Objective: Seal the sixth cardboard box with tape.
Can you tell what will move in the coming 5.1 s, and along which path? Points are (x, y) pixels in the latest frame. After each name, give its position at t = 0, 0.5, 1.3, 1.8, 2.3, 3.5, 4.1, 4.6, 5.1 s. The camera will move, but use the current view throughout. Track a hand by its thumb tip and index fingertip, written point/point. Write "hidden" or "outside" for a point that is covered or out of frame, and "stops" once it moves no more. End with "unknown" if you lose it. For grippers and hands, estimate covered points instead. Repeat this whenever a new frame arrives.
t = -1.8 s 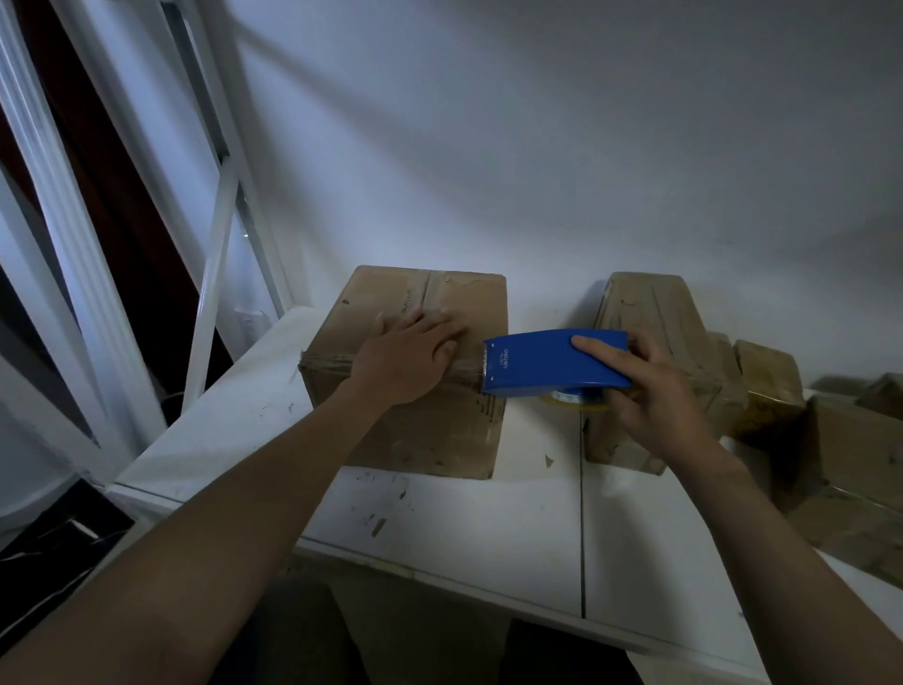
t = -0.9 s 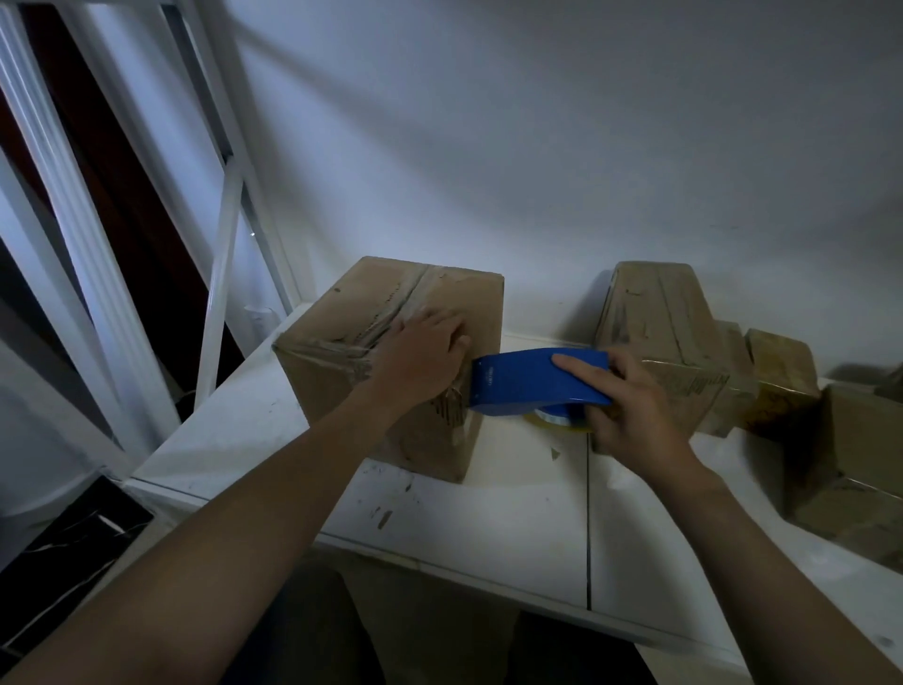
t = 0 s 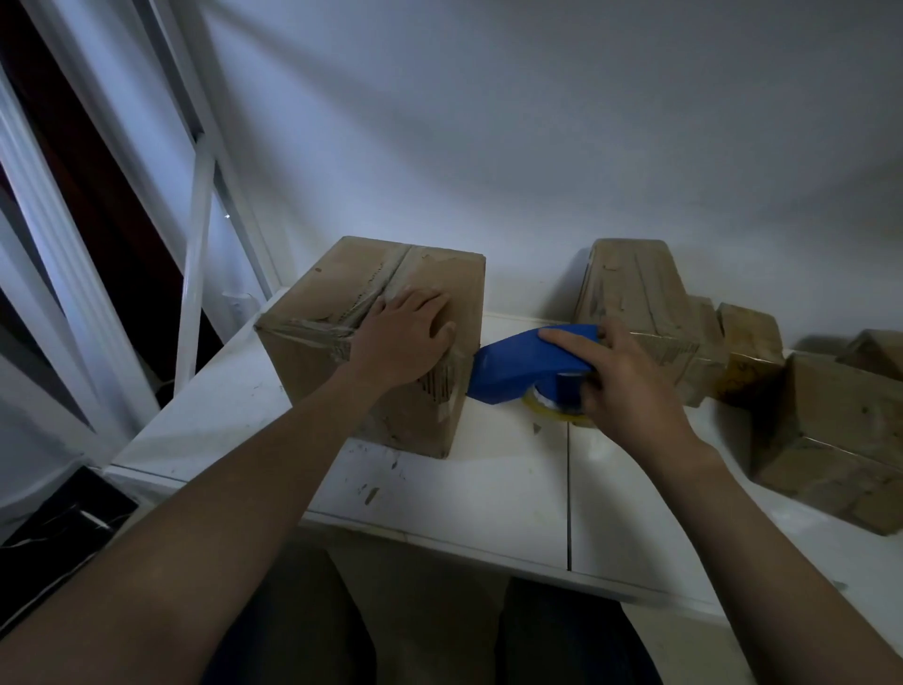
large taped cardboard box: (381, 339) (377, 339) (385, 341) (367, 371) (373, 379) (368, 377) (372, 373) (357, 369) (324, 376)
blue tape dispenser with yellow roll: (539, 371) (557, 438) (522, 471) stops
left hand: (448, 320)/(443, 292) (450, 320)/(445, 292) (317, 288)/(295, 265) (300, 336)/(268, 320) (359, 331)/(326, 311) (297, 325)/(306, 294) (337, 392)/(321, 319) (259, 330)/(236, 310) (370, 400)/(366, 343)
right hand: (581, 376)/(548, 325) (596, 429)/(577, 407) (485, 362)/(508, 338) (457, 339)/(452, 354) (364, 332)/(398, 320) (435, 321)/(433, 290) (420, 397)/(418, 333) (413, 364)/(408, 335) (391, 318)/(395, 294)

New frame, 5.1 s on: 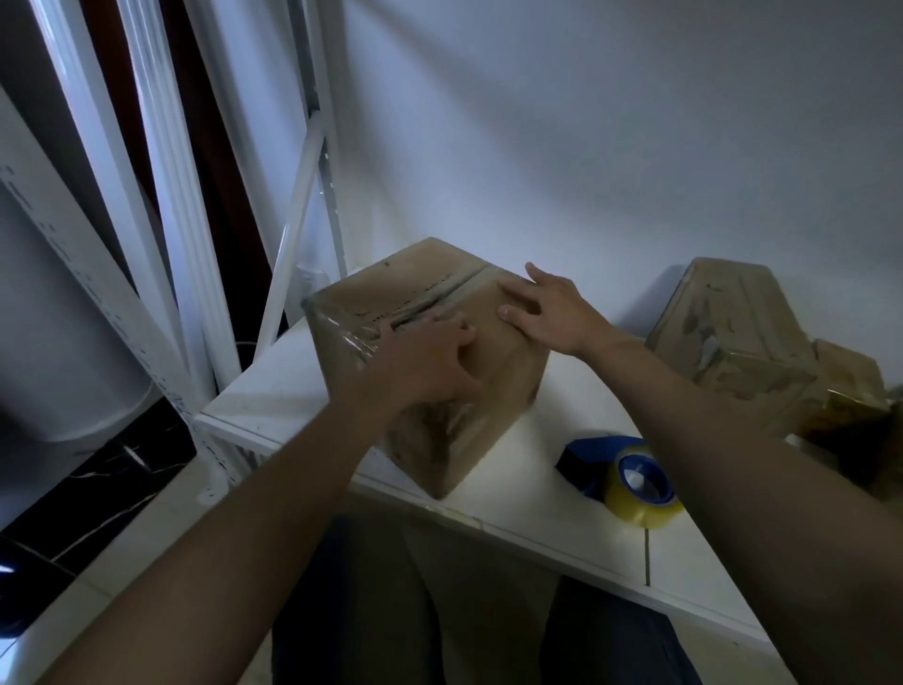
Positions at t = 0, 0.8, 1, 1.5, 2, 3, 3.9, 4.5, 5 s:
large taped cardboard box: (430, 356) (415, 348) (443, 350) (476, 356) (476, 359) (481, 364) stops
blue tape dispenser with yellow roll: (621, 477) (621, 477) (621, 477) (621, 477) (621, 477) (790, 404) (657, 360) (638, 370) (539, 365)
left hand: (484, 385)/(477, 330) (478, 384)/(472, 339) (367, 383)/(409, 334) (397, 360)/(444, 334) (524, 361)/(542, 340) (581, 336)/(598, 341) (514, 315)/(511, 318) (383, 322)/(383, 346) (347, 335)/(349, 358)
right hand: (502, 309)/(502, 286) (480, 305)/(488, 284) (479, 315)/(492, 288) (531, 349)/(545, 356) (660, 448)/(652, 412) (780, 405)/(783, 334) (671, 360)/(673, 256) (654, 376)/(650, 300) (569, 372)/(554, 304)

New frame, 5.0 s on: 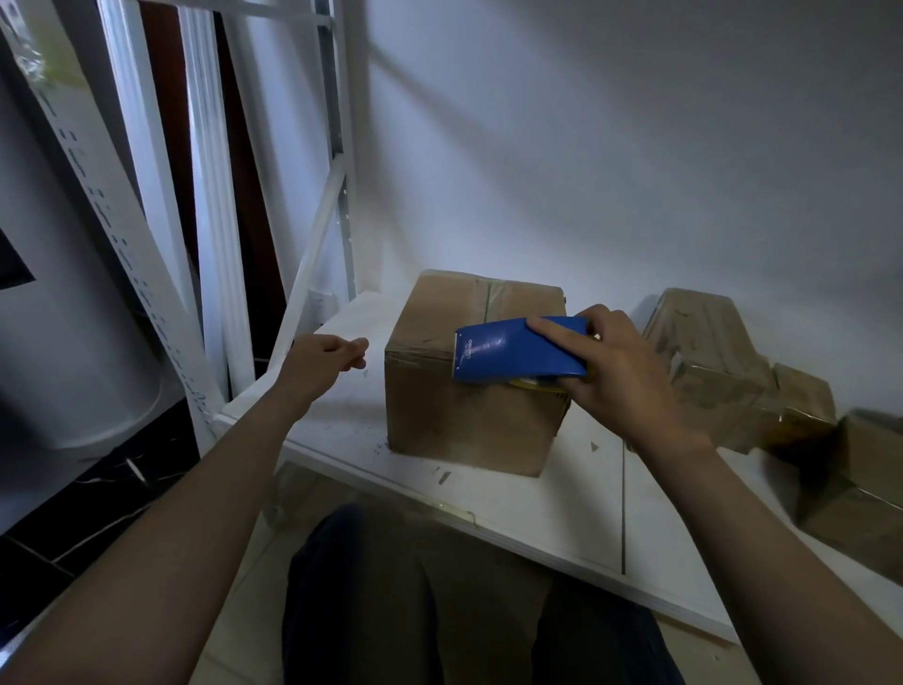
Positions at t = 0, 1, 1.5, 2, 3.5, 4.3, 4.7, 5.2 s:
large taped cardboard box: (477, 371) (474, 364) (480, 364) (485, 361) (488, 357) (466, 344) stops
blue tape dispenser with yellow roll: (523, 353) (497, 347) (508, 340) (613, 353) (682, 374) (613, 378) (667, 389) (634, 385)
left hand: (364, 338)/(365, 358) (404, 307)/(402, 287) (450, 306)/(448, 315) (451, 305)/(447, 311) (517, 316)/(522, 316) (542, 315)/(536, 330) (537, 322)/(532, 333) (528, 327)/(527, 340)
right hand: (550, 371)/(538, 313) (538, 362)/(523, 308) (548, 364)/(532, 309) (638, 382)/(629, 322) (681, 405)/(684, 352) (612, 417)/(617, 361) (659, 424)/(666, 368) (616, 398)/(612, 345)

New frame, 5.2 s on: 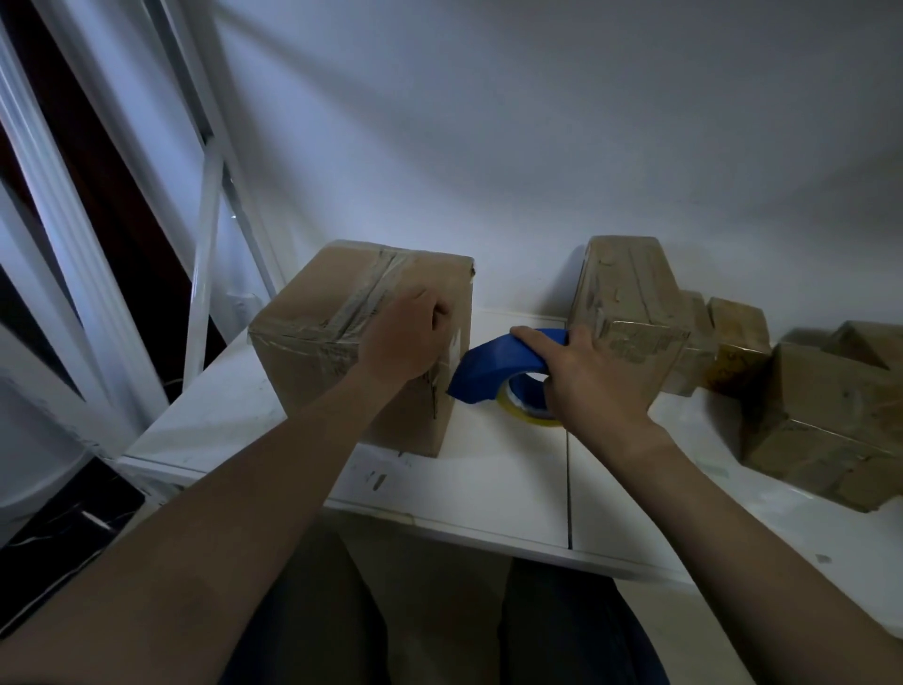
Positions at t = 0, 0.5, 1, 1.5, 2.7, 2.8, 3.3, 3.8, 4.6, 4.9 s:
large taped cardboard box: (370, 342) (370, 342) (369, 342) (370, 341) (377, 382) stops
blue tape dispenser with yellow roll: (514, 374) (507, 364) (518, 402) (555, 448) (514, 450) stops
left hand: (433, 309)/(436, 323) (438, 304)/(439, 315) (436, 309)/(440, 318) (440, 300)/(435, 322) (306, 348)/(279, 333) (343, 339)/(322, 318) (357, 339)/(348, 311) (292, 322)/(298, 297) (416, 380)/(403, 317) (408, 398)/(399, 319)
right hand: (532, 374)/(519, 317) (523, 356)/(504, 310) (535, 379)/(521, 356) (592, 449)/(588, 430) (434, 333)/(445, 344) (393, 331)/(410, 334) (437, 333)/(447, 305) (474, 306)/(471, 288) (393, 352)/(393, 326) (394, 390)/(401, 336)

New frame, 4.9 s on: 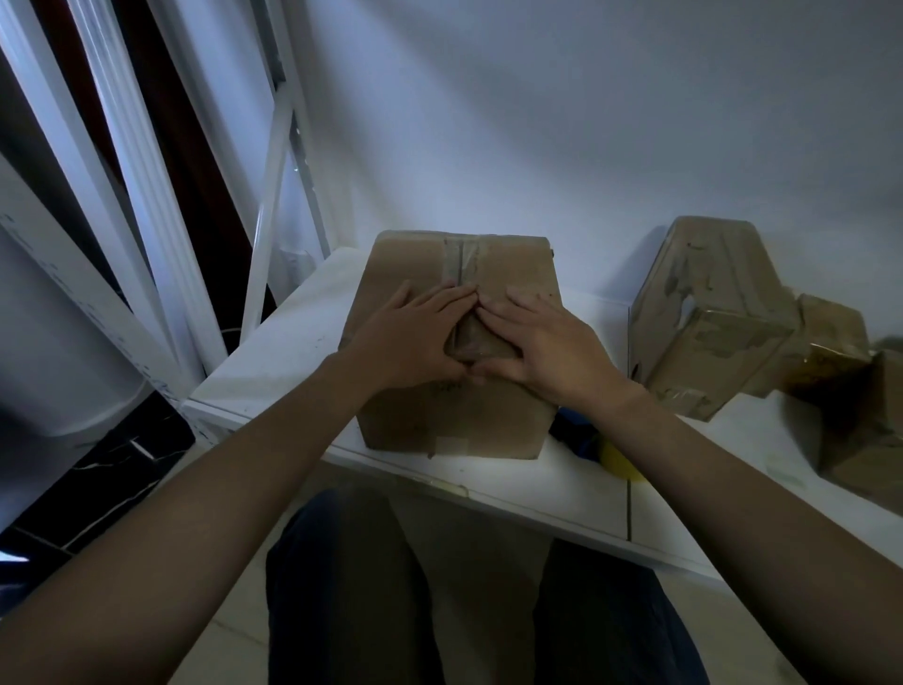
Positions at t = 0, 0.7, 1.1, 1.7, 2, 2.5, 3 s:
large taped cardboard box: (453, 346) (454, 344) (454, 340) (454, 343) (472, 325) (536, 288) (555, 271)
left hand: (485, 371)/(477, 287) (406, 330)/(367, 273) (382, 313)/(369, 304) (410, 339)/(353, 265) (437, 323)/(418, 274) (510, 286)/(498, 245) (535, 268)/(524, 233)
right hand: (475, 361)/(478, 305) (508, 370)/(521, 308) (499, 359)/(554, 310) (515, 364)/(549, 283) (518, 342)/(536, 294) (589, 310)/(602, 287) (607, 290)/(622, 262)

